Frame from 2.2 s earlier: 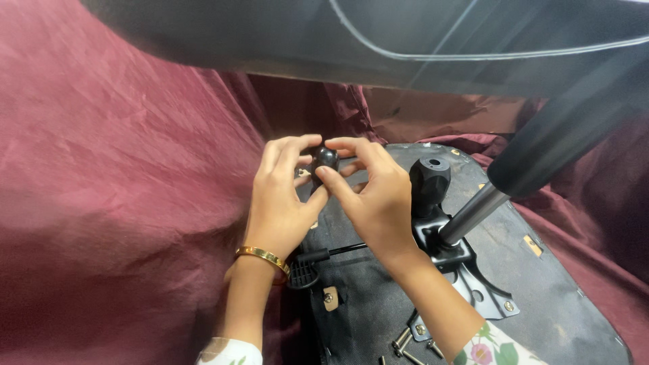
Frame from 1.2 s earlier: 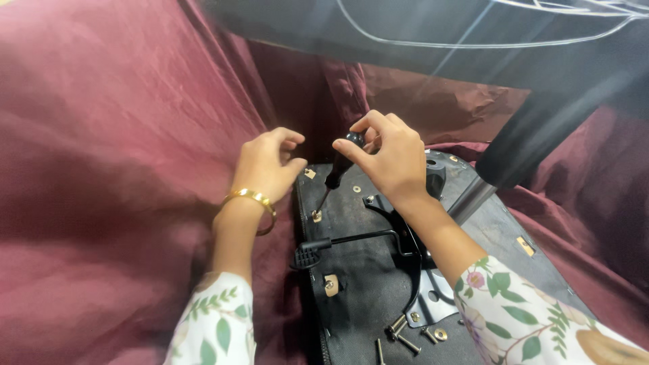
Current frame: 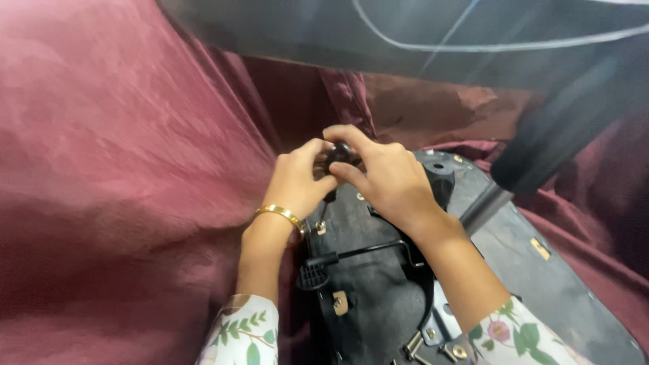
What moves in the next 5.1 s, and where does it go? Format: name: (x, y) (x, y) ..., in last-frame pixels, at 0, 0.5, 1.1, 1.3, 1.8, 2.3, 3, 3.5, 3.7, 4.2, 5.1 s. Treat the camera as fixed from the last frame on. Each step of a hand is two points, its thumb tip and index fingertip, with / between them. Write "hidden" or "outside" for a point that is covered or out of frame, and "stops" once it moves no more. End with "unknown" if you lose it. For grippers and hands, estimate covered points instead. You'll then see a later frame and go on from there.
black-handled screwdriver: (338, 162) (334, 157) (332, 160) (327, 160) (335, 159) (333, 160) (332, 155) (328, 161) (323, 169) (329, 164) (336, 158)
right hand: (333, 164)/(333, 136) (327, 157)/(335, 131) (323, 167)/(334, 140) (328, 169)/(329, 134) (323, 163)/(334, 138) (324, 163)/(334, 138) (333, 155)/(334, 131) (324, 162)/(326, 140) (328, 160)/(319, 139) (334, 158)/(326, 134) (330, 158)/(336, 140)

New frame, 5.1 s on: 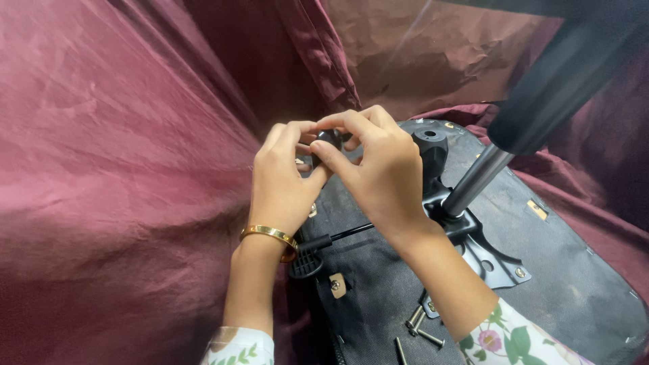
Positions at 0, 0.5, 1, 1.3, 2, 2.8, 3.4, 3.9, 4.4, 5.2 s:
black-handled screwdriver: (323, 144) (324, 147) (324, 147) (320, 146) (326, 147) (319, 152) (317, 161) (305, 154) (310, 153) (310, 144)
left hand: (331, 158)/(320, 127) (336, 163)/(323, 130) (336, 165)/(321, 121) (336, 160)/(316, 117) (334, 158)/(326, 130) (333, 160)/(318, 132) (321, 155)/(315, 126) (319, 156)/(308, 122) (321, 152)/(307, 118) (319, 143)/(298, 91)
right hand: (316, 144)/(321, 122) (317, 152)/(326, 126) (310, 152)/(324, 126) (317, 157)/(317, 122) (326, 150)/(326, 121) (327, 153)/(326, 116) (308, 142)/(329, 120) (297, 140)/(313, 115) (309, 140)/(301, 112) (312, 127)/(309, 99)

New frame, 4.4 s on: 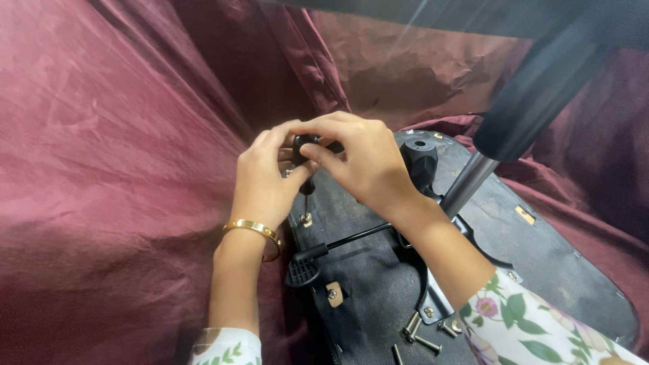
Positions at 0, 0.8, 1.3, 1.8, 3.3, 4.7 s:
left hand: (315, 161)/(301, 129) (313, 152)/(292, 105) (313, 149)/(299, 118) (312, 152)/(297, 126) (318, 158)/(295, 120) (319, 161)/(299, 132)
right hand: (303, 150)/(295, 124) (306, 138)/(302, 111) (301, 140)/(298, 110) (293, 142)/(301, 113) (299, 142)/(291, 121) (298, 151)/(303, 130)

